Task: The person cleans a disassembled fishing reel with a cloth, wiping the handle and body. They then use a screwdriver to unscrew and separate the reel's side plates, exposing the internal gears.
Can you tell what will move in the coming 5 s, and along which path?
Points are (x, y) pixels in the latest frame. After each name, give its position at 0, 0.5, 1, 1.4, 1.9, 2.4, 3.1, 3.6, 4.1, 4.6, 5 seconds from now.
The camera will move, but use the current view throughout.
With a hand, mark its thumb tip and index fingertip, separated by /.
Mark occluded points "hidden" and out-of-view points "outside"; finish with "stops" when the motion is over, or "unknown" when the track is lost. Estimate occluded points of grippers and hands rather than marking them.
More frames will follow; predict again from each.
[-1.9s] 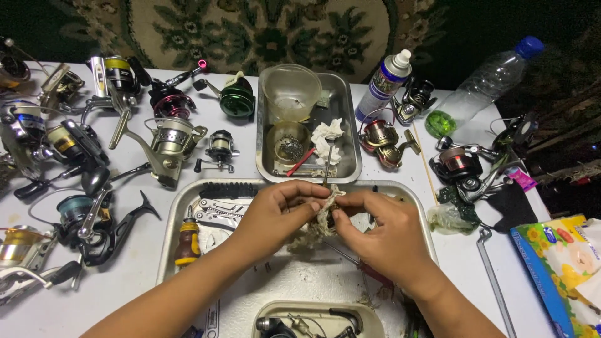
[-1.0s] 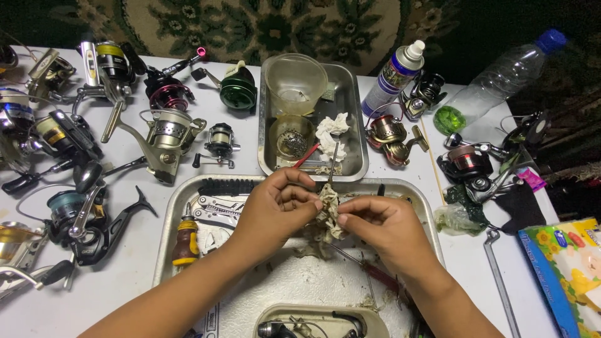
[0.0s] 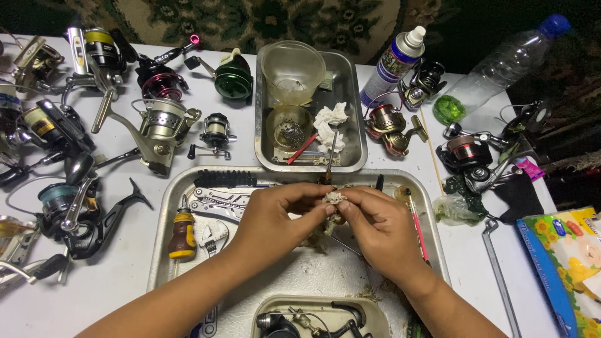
dirty crumpled cloth: (329, 218) (333, 215) (325, 221) (325, 219) (327, 217) (321, 223) (314, 226) (316, 227) (326, 226) (318, 228) (320, 229)
left hand: (330, 209)/(332, 189) (330, 208)/(335, 192) (325, 203)/(330, 183) (323, 202)/(325, 189) (323, 204)/(327, 195) (322, 204)/(332, 204) (322, 212)/(321, 200) (325, 214)/(325, 206) stops
right hand: (342, 202)/(331, 199) (342, 194)/(334, 202) (340, 204)/(329, 195) (338, 203)/(334, 188) (340, 205)/(341, 185) (334, 208)/(334, 201) (336, 210)/(331, 201) (329, 219)/(331, 201) (339, 206)/(334, 197) (333, 206)/(332, 195) (332, 213)/(329, 202)

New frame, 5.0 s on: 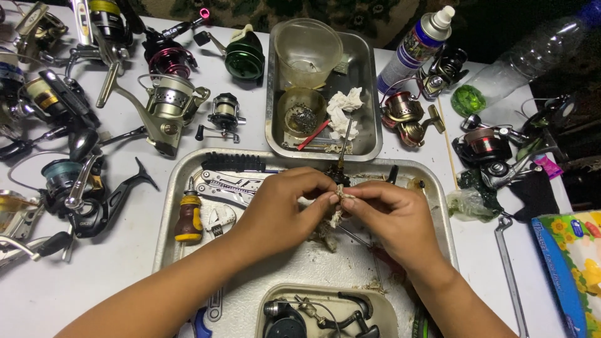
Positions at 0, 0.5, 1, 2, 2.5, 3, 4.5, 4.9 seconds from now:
dirty crumpled cloth: (332, 221) (332, 220) (327, 223) (323, 220) (327, 223) (325, 223) (338, 213) (342, 204)
left hand: (334, 197)/(339, 193) (337, 196)/(342, 193) (336, 195)/(337, 206) (327, 190)/(327, 197) (334, 191)/(337, 202) (333, 192)/(332, 198) (337, 194)/(346, 200) (334, 193)/(345, 186)
right hand: (345, 204)/(343, 193) (347, 202)/(350, 190) (342, 204)/(343, 188) (331, 198)/(331, 181) (338, 202)/(339, 192) (340, 198)/(335, 181) (346, 200)/(348, 194) (366, 190)/(361, 168)

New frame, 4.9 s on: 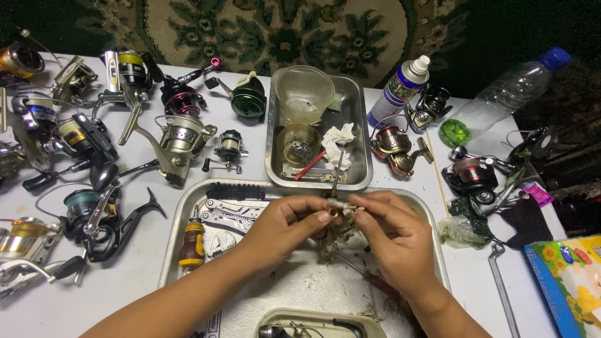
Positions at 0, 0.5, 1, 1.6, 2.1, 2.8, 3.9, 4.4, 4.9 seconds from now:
dirty crumpled cloth: (336, 230) (340, 225) (371, 256) (348, 248) (346, 251) (334, 253) (337, 243) stops
left hand: (329, 220)/(339, 214) (323, 218)/(330, 207) (326, 218)/(328, 209) (334, 229)/(337, 218) (333, 227)/(337, 217) (329, 233)/(336, 219) (332, 224)/(335, 217) stops
right hand: (357, 217)/(352, 196) (354, 227)/(356, 206) (380, 238)/(379, 236) (338, 228)/(339, 222) (340, 230)/(340, 224) (341, 224)/(339, 226) (341, 222)/(343, 224) (340, 223)/(339, 222) (337, 224)/(337, 224)

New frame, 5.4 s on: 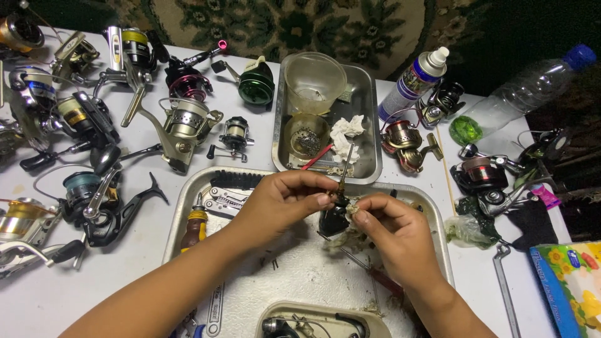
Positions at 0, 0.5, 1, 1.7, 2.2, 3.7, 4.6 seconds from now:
dirty crumpled cloth: (347, 233) (345, 235) (355, 238) (342, 233) (348, 231) (310, 261) (328, 267)
small brass ring: (333, 197) (335, 205) (340, 212) (342, 210) (337, 200) hidden (273, 247)
left hand: (329, 202)/(335, 186) (330, 211)/(340, 197) (334, 217)/(339, 204) (338, 215)/(344, 197) (332, 203)/(339, 190) (268, 133)/(267, 108) (267, 135)/(279, 122)
right hand: (357, 216)/(355, 212) (359, 223)/(362, 218) (351, 219)/(353, 211) (342, 226)/(343, 217) (361, 211)/(359, 199) (321, 244)/(315, 232) (336, 267)/(329, 262)

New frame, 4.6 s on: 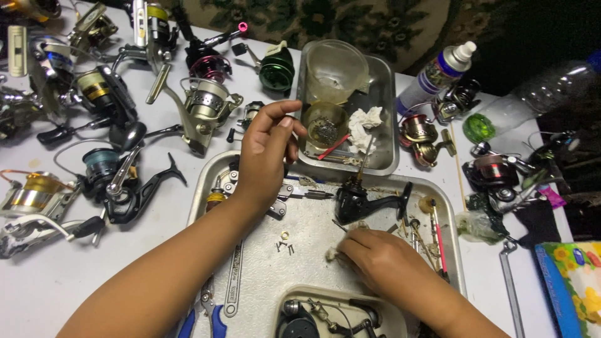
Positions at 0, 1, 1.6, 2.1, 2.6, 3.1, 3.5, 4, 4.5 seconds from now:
dirty crumpled cloth: (342, 253) (406, 278) stops
black reel body with shaft: (355, 203) (357, 198) (382, 192) (374, 200) (375, 205) (368, 206) (367, 188) (365, 183) (361, 182)
left hand: (288, 120)/(300, 107) (325, 147)/(334, 125) (379, 228)/(372, 172) (373, 226)/(381, 164) (370, 226)/(386, 169) (358, 222)/(382, 176) (364, 217)/(376, 174) (368, 210)/(373, 170) (365, 203)/(369, 171)
right hand: (347, 255)/(340, 249) (390, 206)/(380, 197) (408, 184)/(398, 174) (391, 184)/(387, 170) (394, 178)/(386, 171) (392, 179)/(385, 169) (386, 184)/(384, 162) (381, 187)/(380, 162) (378, 189)/(375, 162)

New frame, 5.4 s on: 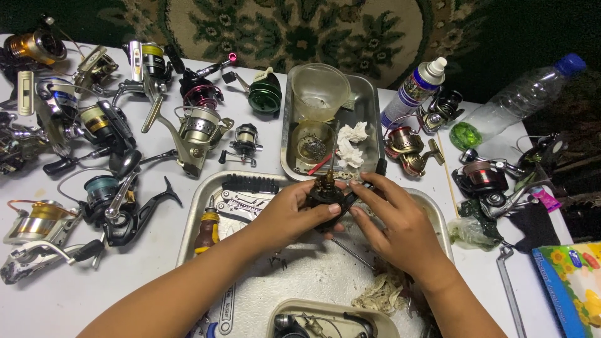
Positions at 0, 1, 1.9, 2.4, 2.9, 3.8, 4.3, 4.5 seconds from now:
black reel body with shaft: (329, 199) (339, 197) (340, 198) (341, 199) (342, 200) (342, 199) (318, 173) (310, 164)
left hand: (338, 210)/(344, 199) (331, 210)/(346, 185) (336, 224)/(346, 183) (338, 225)/(343, 185) (338, 227)/(344, 186) (340, 227)/(344, 185) (322, 196)/(320, 162) (315, 182)/(313, 155)
right hand: (354, 206)/(351, 184) (358, 218)/(364, 174) (340, 226)/(347, 189) (347, 230)/(348, 188) (344, 230)/(349, 187) (348, 230)/(347, 186) (368, 225)/(364, 205) (358, 265)/(370, 262)

